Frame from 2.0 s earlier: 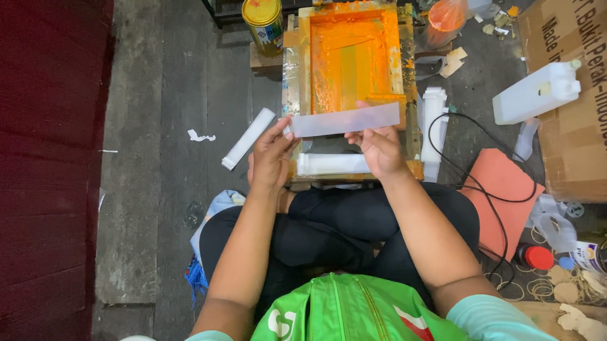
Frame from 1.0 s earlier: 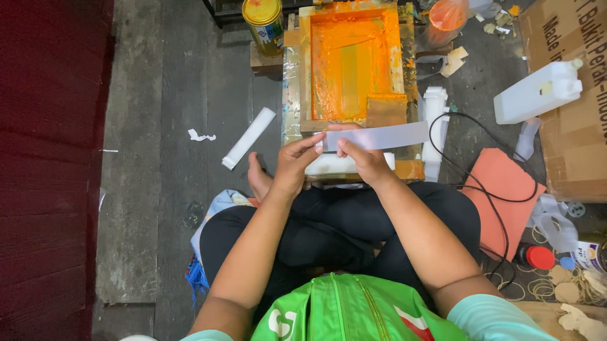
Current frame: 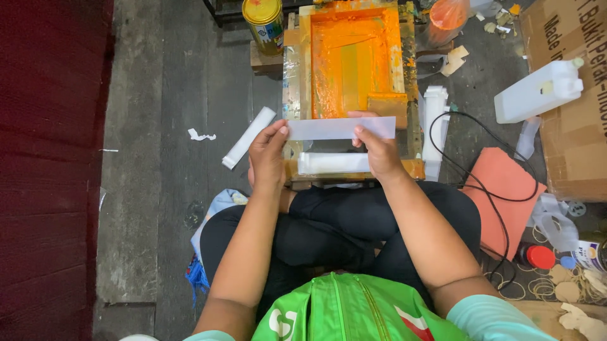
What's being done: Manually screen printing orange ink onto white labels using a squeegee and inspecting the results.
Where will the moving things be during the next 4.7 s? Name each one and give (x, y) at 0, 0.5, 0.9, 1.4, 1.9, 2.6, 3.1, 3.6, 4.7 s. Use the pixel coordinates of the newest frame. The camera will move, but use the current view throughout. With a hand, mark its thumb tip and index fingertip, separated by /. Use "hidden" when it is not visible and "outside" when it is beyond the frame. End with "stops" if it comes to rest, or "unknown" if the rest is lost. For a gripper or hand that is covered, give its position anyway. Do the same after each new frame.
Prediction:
translucent white label strip: (340, 129) (322, 127) (317, 126) (316, 126) (300, 133) (285, 148) (299, 144) (300, 139) (319, 128)
left hand: (286, 129)/(281, 121) (273, 125)/(267, 118) (271, 124)/(262, 118) (271, 123)/(254, 113) (290, 133)/(296, 110) (322, 144)/(326, 129) (312, 138)/(315, 125) (299, 131)/(304, 120) (285, 124)/(286, 117)
right hand: (357, 127)/(350, 111) (359, 124)/(354, 108) (361, 125)/(355, 110) (363, 124)/(358, 112) (351, 130)/(345, 119) (329, 148)/(323, 135) (333, 144)/(326, 131) (346, 138)/(339, 126) (368, 124)/(361, 110)

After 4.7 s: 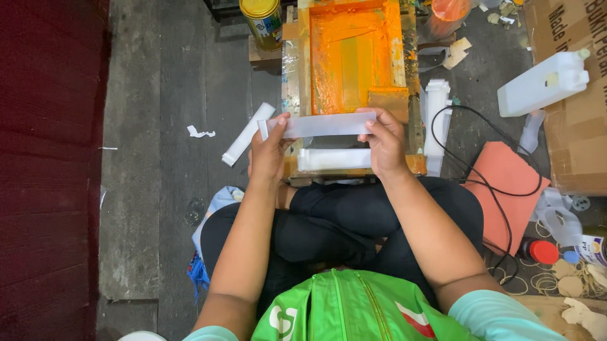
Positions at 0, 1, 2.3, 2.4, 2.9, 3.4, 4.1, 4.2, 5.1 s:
translucent white label strip: (318, 125) (340, 148) (364, 106) (359, 107) (347, 112) (341, 128) (342, 147) (343, 150) (360, 145)
wooden screen printing frame with orange ink: (353, 60) (353, 60) (353, 60) (353, 60) (353, 60) (353, 60) (358, 58) (360, 57) (367, 17)
wooden squeegee: (389, 102) (389, 102) (389, 102) (389, 102) (389, 102) (389, 102) (389, 102) (402, 102) (451, 33)
left hand: (284, 120)/(285, 114) (310, 129)/(309, 126) (322, 141)/(323, 136) (326, 144)/(326, 139) (336, 152)/(336, 148) (332, 151)/(332, 141) (330, 162)/(330, 147) (330, 164)/(330, 149) (334, 179)/(337, 170)
right hand: (367, 120)/(361, 106) (323, 150)/(322, 151) (347, 130)/(346, 141) (348, 128)/(348, 141) (350, 126)/(351, 140) (364, 117)/(351, 114) (370, 128)/(369, 100) (372, 125)/(372, 101) (384, 52)/(389, 25)

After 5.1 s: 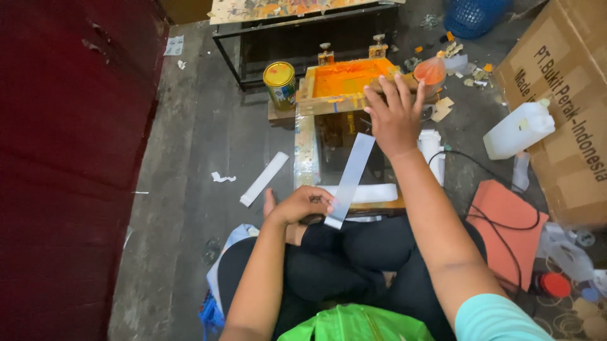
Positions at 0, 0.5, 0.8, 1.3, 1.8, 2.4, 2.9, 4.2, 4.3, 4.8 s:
translucent white label strip: (350, 179) (347, 143) (338, 137) (335, 134) (334, 134) (334, 131) (334, 131) hidden hidden hidden
wooden screen printing frame with orange ink: (349, 83) (352, 70) (348, 69) (345, 73) (344, 73) (343, 73) (343, 83) (345, 108) stops
wooden squeegee: (391, 86) (395, 49) (386, 41) (379, 45) (380, 45) (379, 44) (374, 60) (372, 120) (372, 120) (374, 134)
left hand: (330, 211)/(333, 203) (334, 173)/(338, 166) (328, 162)/(327, 155) (350, 176)/(340, 159) (349, 177)/(338, 159) (341, 158)/(332, 133) (320, 147)/(290, 122) (326, 164)/(312, 136) (327, 162)/(311, 135) (334, 162)/(311, 136)
right hand: (364, 107)/(365, 88) (359, 101)/(359, 92) (356, 103)/(355, 94) (356, 105)/(355, 96) (355, 106)/(353, 97) (353, 105)/(354, 97) (357, 124)/(360, 100) (359, 169)/(351, 138) (361, 168)/(352, 133) (362, 166)/(361, 133)

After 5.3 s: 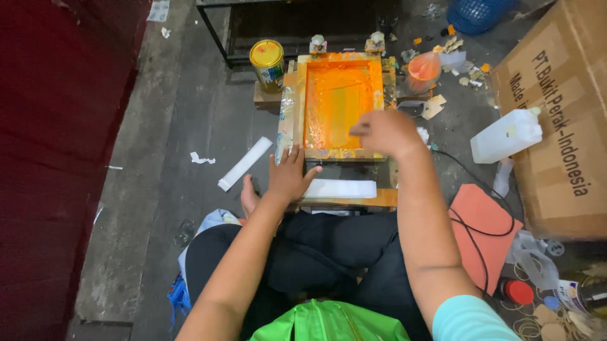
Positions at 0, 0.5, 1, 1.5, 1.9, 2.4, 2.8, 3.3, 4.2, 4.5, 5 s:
wooden squeegee: (372, 130) (346, 93) (347, 111) (347, 133) (349, 109) (348, 113) (348, 129) (348, 115) (347, 119) (346, 133) (347, 103)
left hand: (320, 167)/(303, 149) (318, 114)/(302, 97) (317, 125)/(306, 107) (319, 156)/(306, 138) (317, 127)/(305, 114) (314, 120)/(303, 107) (318, 150)/(305, 133) (315, 141)/(303, 128) (320, 137)/(305, 123) (323, 156)/(305, 138) (319, 130)/(304, 116)
right hand: (366, 139)/(359, 132) (347, 101)/(336, 91) (343, 122)/(338, 106) (349, 137)/(343, 134) (350, 116)/(343, 110) (348, 122)/(340, 106) (346, 137)/(342, 128) (347, 120)/(347, 121) (348, 124)/(342, 121) (349, 136)/(342, 133) (347, 113)/(341, 98)

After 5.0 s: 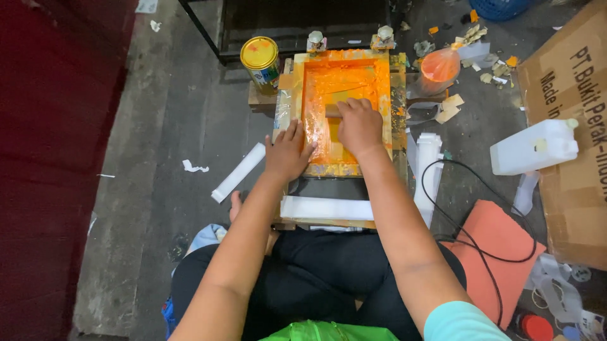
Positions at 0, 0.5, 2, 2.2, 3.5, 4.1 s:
wooden squeegee: (347, 111) (346, 126) (348, 126) (348, 146) (348, 123) (349, 158)
left hand: (315, 142)/(300, 125) (317, 141)/(301, 122) (315, 138)/(299, 118) (317, 152)/(300, 131) (314, 134)/(297, 114) (311, 184)/(302, 155)
right hand: (347, 122)/(340, 105) (344, 133)/(341, 124) (349, 133)/(341, 119) (346, 152)/(340, 140) (345, 130)/(339, 115) (349, 161)/(344, 161)

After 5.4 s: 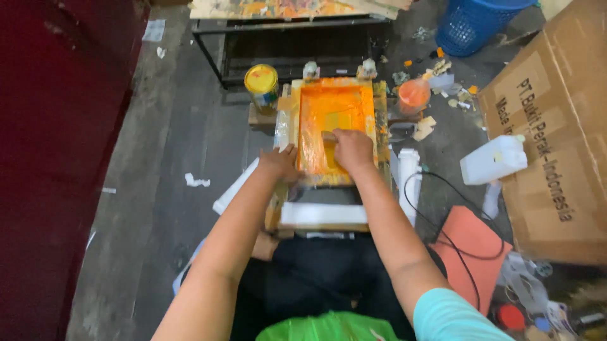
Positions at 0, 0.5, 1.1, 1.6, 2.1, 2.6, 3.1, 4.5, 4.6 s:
wooden squeegee: (340, 137) (341, 138) (341, 159) (340, 126) (340, 149) (343, 147) (342, 132) stops
left hand: (306, 172)/(295, 148) (318, 153)/(300, 131) (316, 184)/(298, 161) (313, 150)/(297, 133) (315, 177)/(299, 156) (316, 177)/(300, 157) (318, 144)/(301, 129) (320, 153)/(302, 137) (320, 151)/(302, 135)
right hand: (341, 145)/(334, 135) (338, 147)/(332, 134) (338, 163)/(340, 166) (339, 133)/(330, 122) (338, 155)/(333, 146) (338, 152)/(334, 150) (338, 140)/(333, 128) (342, 136)/(337, 128) (342, 135)/(336, 124)

